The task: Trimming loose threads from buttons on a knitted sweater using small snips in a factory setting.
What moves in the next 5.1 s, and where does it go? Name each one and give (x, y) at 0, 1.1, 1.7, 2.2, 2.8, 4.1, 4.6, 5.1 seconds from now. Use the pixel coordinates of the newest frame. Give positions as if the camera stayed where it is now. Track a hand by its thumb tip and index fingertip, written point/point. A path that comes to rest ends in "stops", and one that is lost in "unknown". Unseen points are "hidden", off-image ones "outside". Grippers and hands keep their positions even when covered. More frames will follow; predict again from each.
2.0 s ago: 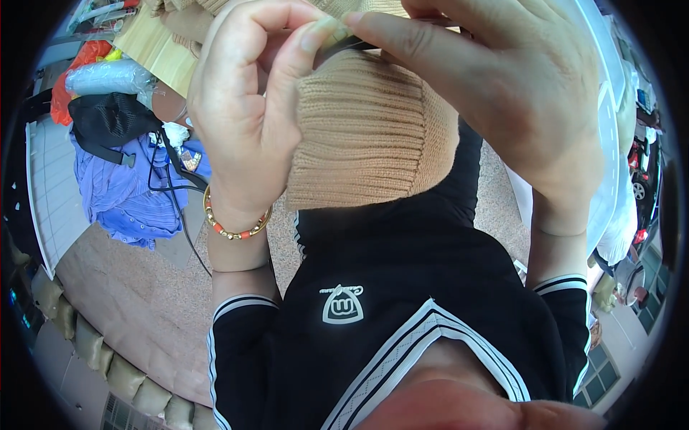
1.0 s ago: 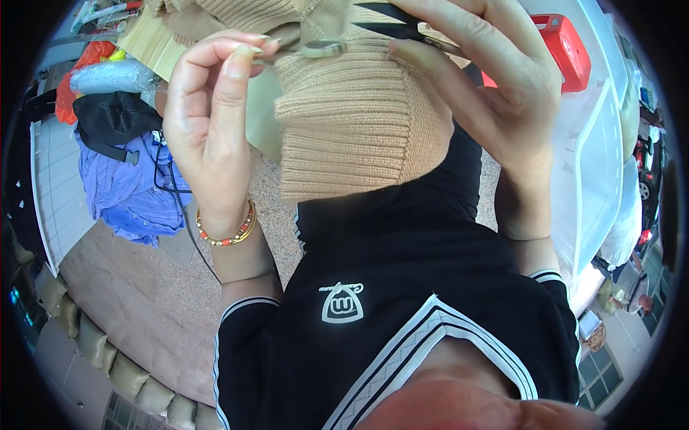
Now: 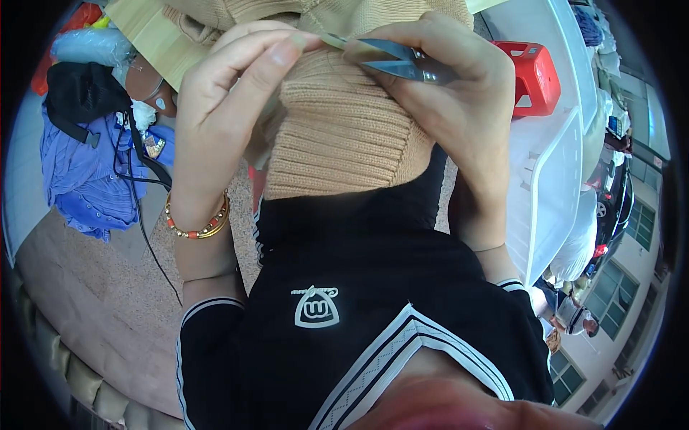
small metal thread snips: (415, 63) (426, 94) (462, 70) (446, 74) (435, 70) (436, 106) (425, 109) (449, 98)
tan knitted sweater with buttons: (342, 102) (362, 93) (384, 92) (388, 96) (392, 102) (354, 107) (362, 126) (385, 114)
left hand: (288, 52)/(307, 43) (356, 70)/(358, 44) (374, 75)/(377, 43) (370, 73)/(374, 37) (365, 73)/(383, 40) (192, 117)/(195, 87) (326, 88)/(331, 53) (351, 66)/(351, 52)
right hand: (365, 71)/(365, 40) (390, 78)/(396, 50) (447, 94)/(465, 33) (442, 97)/(454, 40) (441, 92)/(448, 48) (414, 128)/(422, 71) (404, 107)/(406, 64) (429, 101)/(419, 63)

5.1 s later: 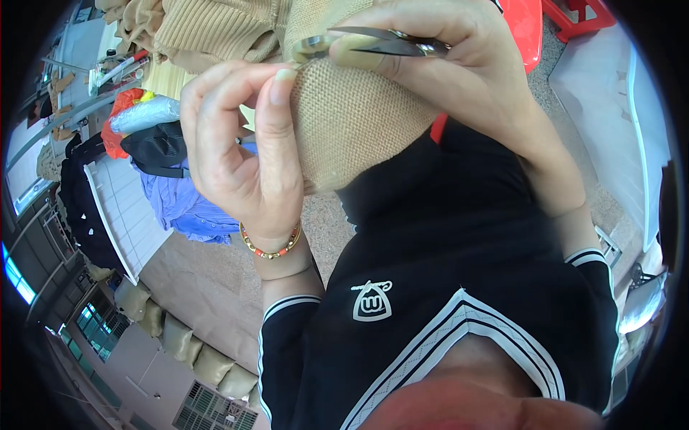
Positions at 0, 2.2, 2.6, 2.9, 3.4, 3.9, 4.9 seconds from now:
small metal thread snips: (404, 44) (351, 50) (487, 17) (439, 47) (381, 61) (385, 34) (364, 38)
tan knitted sweater with buttons: (350, 97) (343, 94) (333, 88) (326, 87) (334, 104) (337, 97) (345, 97)
left hand: (287, 77)/(274, 69) (286, 84)/(264, 67) (199, 207)/(203, 179) (223, 144)/(209, 136) (306, 92)/(290, 86) (274, 79)/(265, 75) (281, 92)/(266, 80)
right hand: (392, 58)/(325, 39) (391, 59)/(374, 23) (464, 27)/outside (432, 67)/(391, 14) (353, 62)/(289, 48) (350, 63)/(311, 46) (366, 59)/(350, 38)

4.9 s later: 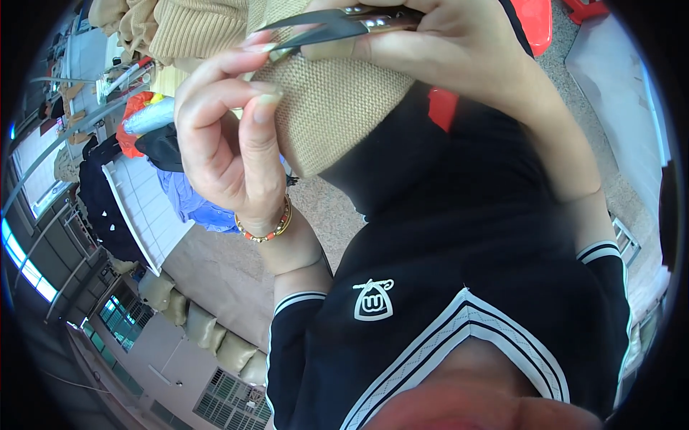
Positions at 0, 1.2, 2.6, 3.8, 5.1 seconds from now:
small metal thread snips: (350, 24) (335, 31) hidden (361, 44) (321, 61)
tan knitted sweater with buttons: (334, 91) (326, 78) (330, 80) (308, 107) (298, 106)
left hand: (262, 94)/(249, 82) (256, 52)/(242, 50) (242, 120)/(220, 93) (263, 89)/(254, 68) (258, 81)/(252, 67)
right hand: (355, 47)/(333, 26) (357, 46)/outside outside (347, 64)/(298, 42) (354, 54)/(329, 27)

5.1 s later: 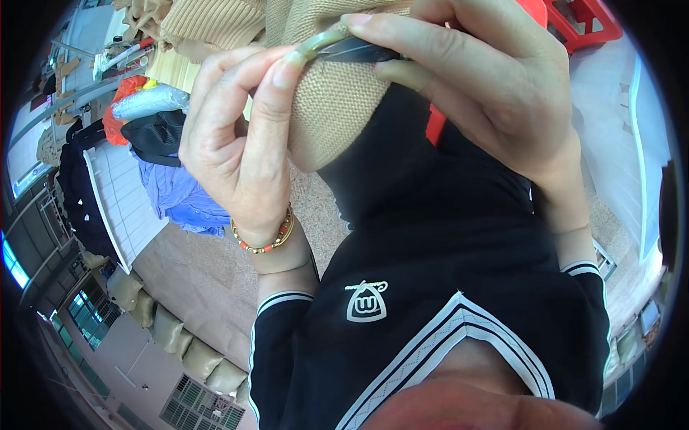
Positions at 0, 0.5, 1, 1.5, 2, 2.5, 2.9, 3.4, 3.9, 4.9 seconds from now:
small metal thread snips: (366, 52) (395, 39) (381, 45) (367, 48) (352, 49) (356, 48) (409, 40) (422, 22) (457, 42) hidden
tan knitted sweater with buttons: (332, 91) (337, 85) (333, 88) (336, 88) (334, 92) (331, 93) (343, 101) (334, 80) (306, 61) (355, 108)
left hand: (292, 62)/(288, 48) (284, 65)/(284, 52) (287, 68)/(283, 55) (289, 64)/(285, 50) (291, 65)/(287, 51) (289, 58)/(289, 47) (302, 56)/(303, 47) (285, 66)/(281, 45) (193, 164)/(211, 137) (252, 152)/(248, 132)
right hand: (395, 52)/(383, 23) (424, 64)/(396, 12) (414, 67)/(391, 18) (408, 67)/(381, 23) (384, 28)/(422, 22) (434, 39)/(459, 32) (536, 80)/(548, 61) (432, 47)/outside (443, 46)/(426, 4) (424, 16)/(411, 24)

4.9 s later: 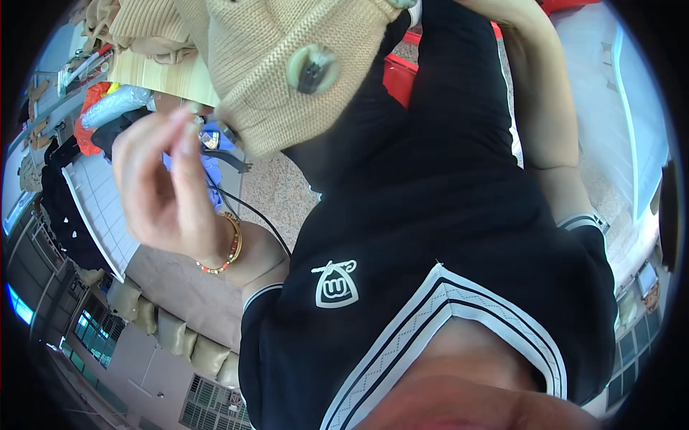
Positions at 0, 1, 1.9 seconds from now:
tan knitted sweater with buttons: (296, 64) (275, 38) (267, 29)
left hand: (191, 125)/(185, 105) (238, 19)/(218, 19) (201, 10)/outside
right hand: outside (321, 11)/outside outside

